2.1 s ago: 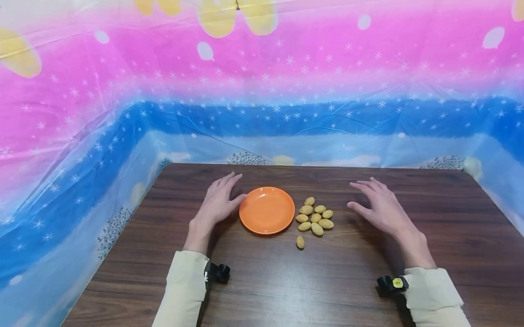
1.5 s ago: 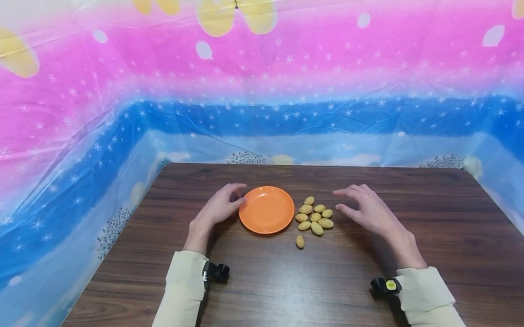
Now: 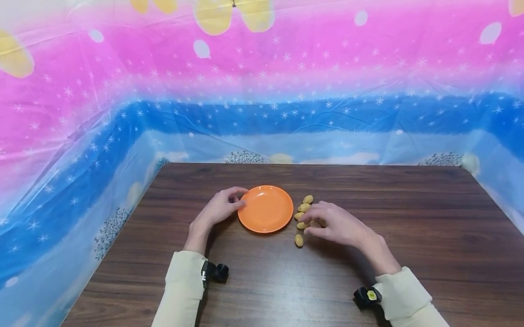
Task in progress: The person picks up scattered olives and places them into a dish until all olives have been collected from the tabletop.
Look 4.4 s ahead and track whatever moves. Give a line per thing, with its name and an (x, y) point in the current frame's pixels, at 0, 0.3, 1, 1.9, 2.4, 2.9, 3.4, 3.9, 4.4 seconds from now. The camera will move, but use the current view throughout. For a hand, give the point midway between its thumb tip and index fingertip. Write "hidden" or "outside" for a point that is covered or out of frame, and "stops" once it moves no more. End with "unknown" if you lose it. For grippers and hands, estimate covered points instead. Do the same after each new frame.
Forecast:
yellow-green olive: (299, 241) (299, 241) (299, 240) (293, 224) (286, 211) (275, 202) (270, 200) stops
right hand: (296, 224) (293, 230) (291, 237) (285, 222) (278, 210) (269, 201) (263, 199) (260, 199) (266, 196)

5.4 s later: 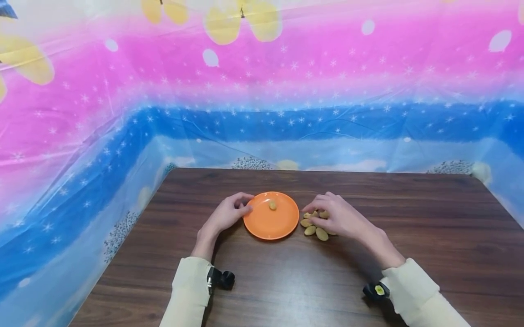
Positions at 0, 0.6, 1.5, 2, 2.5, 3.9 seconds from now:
yellow-green olive: hidden (330, 230) (330, 230) (330, 230) (331, 230) (319, 217)
right hand: (300, 214) (315, 220) (323, 225) (324, 225) (324, 225) (312, 214)

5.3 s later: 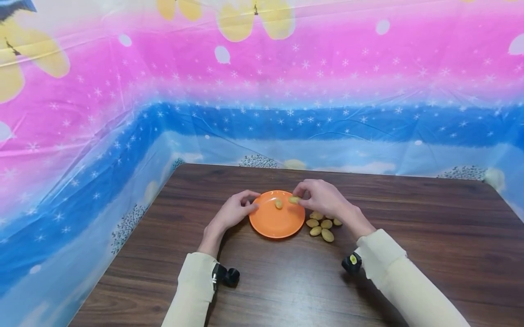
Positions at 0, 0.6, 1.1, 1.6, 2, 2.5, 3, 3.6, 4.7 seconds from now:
right hand: (288, 198) (280, 198) (280, 198) (290, 197) (298, 199) (307, 207) (313, 217) (316, 224) (320, 231)

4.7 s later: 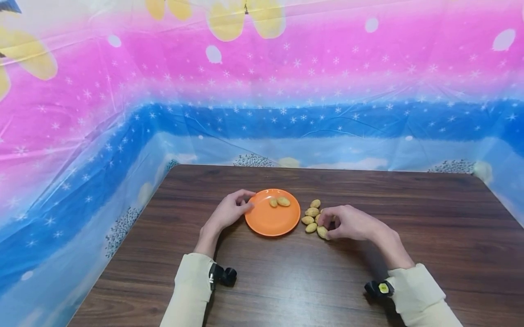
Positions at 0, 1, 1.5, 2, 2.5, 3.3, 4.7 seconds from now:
yellow-green olive: (323, 233) (321, 231) (317, 225) (307, 219) (295, 210) (287, 209) (288, 209)
right hand: (315, 228) (312, 225) (308, 221) (299, 216) (287, 207) (280, 207) (306, 208)

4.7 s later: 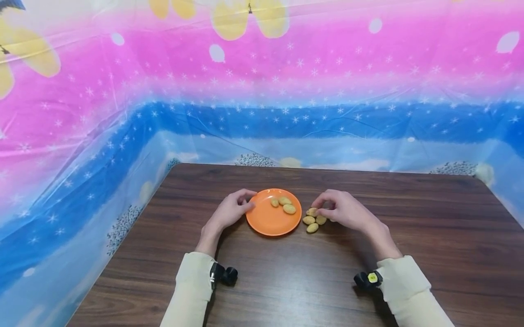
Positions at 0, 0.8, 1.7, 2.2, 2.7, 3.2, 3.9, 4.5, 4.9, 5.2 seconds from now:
yellow-green olive: hidden (335, 218) (334, 217) (335, 217) (328, 215) (315, 215) (293, 215) (290, 217) stops
right hand: (307, 208) (319, 206) (324, 213) (324, 213) (317, 211) (305, 212) (284, 213) (281, 215) (287, 212) (299, 207)

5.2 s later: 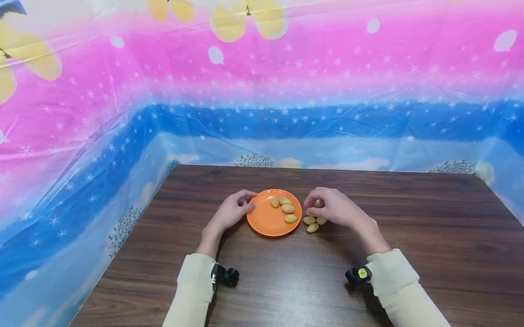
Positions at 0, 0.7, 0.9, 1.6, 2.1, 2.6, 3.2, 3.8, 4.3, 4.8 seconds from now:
yellow-green olive: (326, 210) (326, 210) (326, 210) (326, 209) (326, 208) (318, 207) (304, 213) (287, 220) stops
right hand: (299, 207) (314, 205) (316, 206) (318, 206) (317, 204) (310, 205) (295, 211) (279, 217) (279, 222) (292, 210)

